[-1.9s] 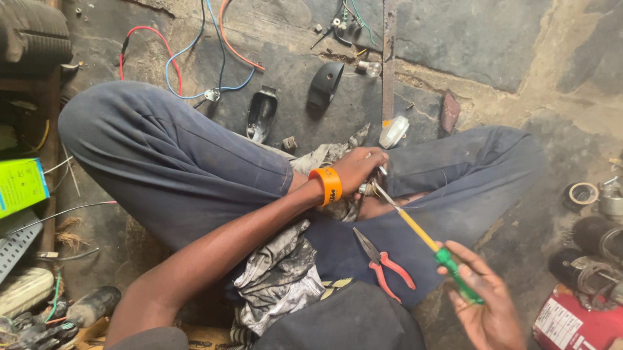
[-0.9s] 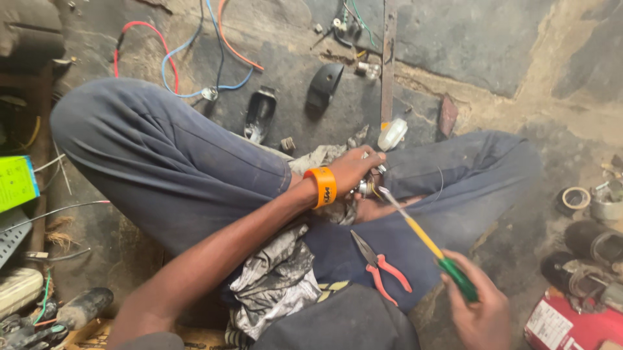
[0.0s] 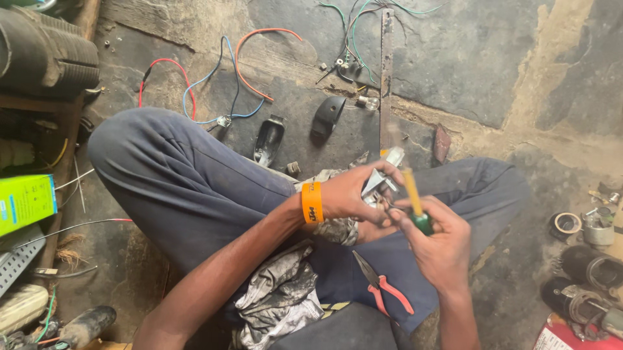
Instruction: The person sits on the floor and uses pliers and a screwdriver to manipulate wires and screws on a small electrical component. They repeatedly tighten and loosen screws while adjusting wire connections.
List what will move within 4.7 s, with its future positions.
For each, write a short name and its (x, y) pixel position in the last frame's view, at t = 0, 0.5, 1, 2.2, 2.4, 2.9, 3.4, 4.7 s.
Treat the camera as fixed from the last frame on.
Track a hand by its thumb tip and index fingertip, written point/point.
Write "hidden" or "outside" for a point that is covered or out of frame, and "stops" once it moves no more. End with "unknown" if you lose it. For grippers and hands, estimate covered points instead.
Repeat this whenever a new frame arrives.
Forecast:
yellow and green screwdriver: (413, 192) (451, 187) (466, 199) (501, 227) (436, 254) (436, 262) (442, 263) (421, 262)
chrome lamp reflector with bulb socket: (380, 191) (385, 208) (388, 211) (377, 187) (376, 186) (377, 190) (376, 194) (371, 199)
left hand: (385, 224)/(399, 185) (384, 247)/(413, 200) (387, 254)/(417, 204) (388, 224)/(401, 180) (385, 218)/(397, 177) (381, 223)/(400, 183) (379, 226)/(404, 184) (372, 230)/(382, 194)
right hand: (398, 218)/(398, 205) (413, 218)/(412, 215) (419, 219)/(423, 215) (479, 273)/(493, 231) (460, 299)/(463, 264) (455, 303)/(455, 270) (466, 303)/(462, 269) (432, 303)/(437, 276)

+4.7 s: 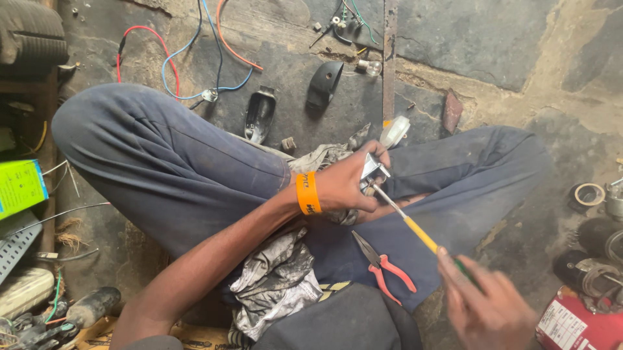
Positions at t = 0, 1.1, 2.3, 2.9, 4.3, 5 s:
yellow and green screwdriver: (426, 239) (424, 241) (398, 230) (388, 224) (394, 224) (407, 221)
chrome lamp reflector with bulb socket: (373, 174) (370, 170) (359, 163) (357, 153) (354, 147) (354, 146)
left hand: (374, 207)/(385, 168) (371, 200)/(382, 167) (360, 190)/(368, 160) (362, 187)/(367, 154) (355, 181)/(367, 145) (358, 178)/(367, 142)
right hand: (437, 282)/(443, 254) (462, 261)/(444, 239) (414, 268)/(417, 239) (406, 261)/(399, 241) (430, 252)/(406, 229) (445, 243)/(421, 221)

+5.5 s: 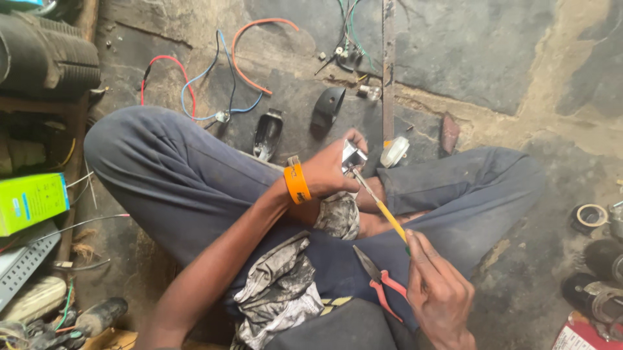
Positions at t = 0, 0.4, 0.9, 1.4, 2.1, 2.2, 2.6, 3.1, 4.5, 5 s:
yellow and green screwdriver: (394, 224) (399, 238) (386, 223) (421, 294) (416, 272) (419, 268) (437, 278) (424, 258) (419, 264) (418, 289)
chrome lamp reflector with bulb socket: (352, 159) (351, 156) (347, 162) (382, 217) (382, 205) (381, 203) (381, 205) (377, 198) (378, 199) (384, 208)
left hand: (361, 187)/(366, 153) (355, 190)/(367, 151) (349, 186)/(352, 155) (386, 248)/(391, 217) (383, 232)/(387, 203) (382, 230)/(387, 202) (385, 232)/(390, 204) (377, 227)/(385, 200) (378, 226)/(387, 200) (386, 229)/(394, 204)
right hand: (413, 261)/(422, 231) (427, 266)/(400, 243) (396, 255)/(399, 229) (452, 315)/(423, 304) (426, 297)/(432, 271) (423, 297)/(429, 270) (467, 313)/(446, 281) (444, 297)/(451, 263) (442, 295)/(457, 268) (438, 316)/(415, 298)

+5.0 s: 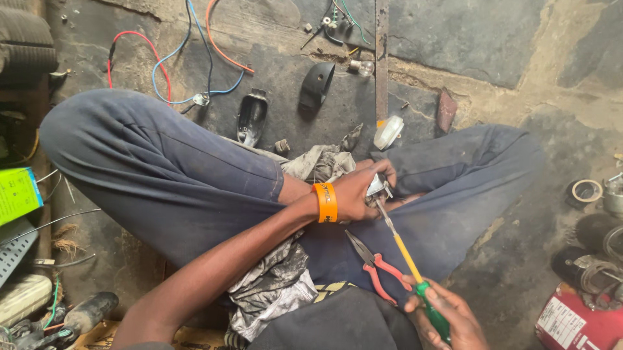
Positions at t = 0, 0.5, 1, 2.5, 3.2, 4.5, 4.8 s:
yellow and green screwdriver: (413, 268) (417, 258) (450, 214) (387, 215) (437, 177) (425, 184) (415, 187)
chrome lamp reflector with bulb socket: (378, 190) (376, 189) (374, 198) (378, 223) (403, 194) (394, 201) (393, 205)
left hand: (380, 211)/(388, 186) (382, 207)/(385, 182) (384, 168)/(387, 174) (399, 202)/(397, 231) (406, 186)/(399, 189) (402, 186)/(396, 187) (402, 190)/(396, 200)
right hand: (432, 294)/(410, 277) (427, 292)/(431, 267) (407, 248)/(422, 236) (385, 242)/(392, 217) (415, 200)/(414, 194) (403, 211)/(406, 201) (399, 215)/(401, 205)

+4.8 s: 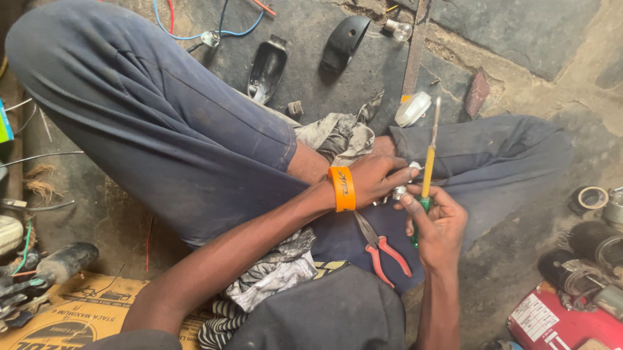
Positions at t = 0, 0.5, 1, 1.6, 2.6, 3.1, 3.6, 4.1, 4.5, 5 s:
yellow and green screwdriver: (428, 170) (447, 176) (447, 186) (437, 168) (421, 144) (412, 151) (424, 164) (410, 176) (411, 174) (413, 180)
chrome lamp reflector with bulb socket: (402, 186) (415, 185) (411, 188) (393, 195) (388, 162) (375, 171) (381, 182) (376, 191) stops
left hand: (416, 171)/(405, 181) (420, 178)/(422, 179) (415, 176)/(404, 193) (412, 174)/(398, 186) (374, 170)/(382, 153) (374, 188)/(375, 168) (381, 208)/(394, 164) (374, 216)/(389, 175) stops
right hand: (407, 197)/(409, 188) (416, 200)/(420, 191) (412, 203)/(414, 198) (408, 194)/(416, 174) (393, 161)/(399, 144) (385, 172)/(390, 152) (390, 189)/(401, 171) (381, 198)/(387, 177) (379, 197)/(387, 180) (383, 207)/(389, 178)

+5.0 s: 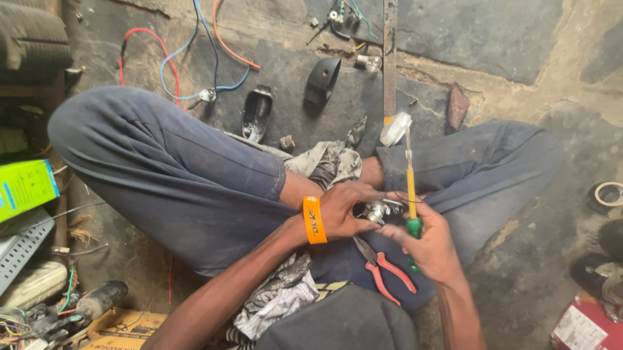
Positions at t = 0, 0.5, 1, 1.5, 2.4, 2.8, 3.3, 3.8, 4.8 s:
yellow and green screwdriver: (412, 196) (411, 200) (448, 220) (412, 216) (462, 202) (388, 217) (566, 236) (378, 211) (396, 75)
chrome lamp reflector with bulb socket: (378, 210) (379, 212) (381, 191) (377, 178) (382, 178) (380, 180) (377, 182) (373, 181) (366, 186)
left hand: (376, 232)/(389, 197) (381, 234)/(391, 199) (373, 177)/(395, 176) (376, 183)/(385, 166) (375, 177)/(385, 155) (377, 192)/(388, 156) (376, 190)/(389, 162) (372, 186)/(388, 167) (365, 186)/(376, 167)
right hand: (386, 225)/(389, 197) (380, 228)/(390, 200) (437, 243)/(437, 217) (422, 247)/(423, 215) (434, 236)/(442, 204) (401, 244)/(402, 218) (508, 273)/(510, 240) (383, 245)/(385, 220) (359, 198)/(382, 151)

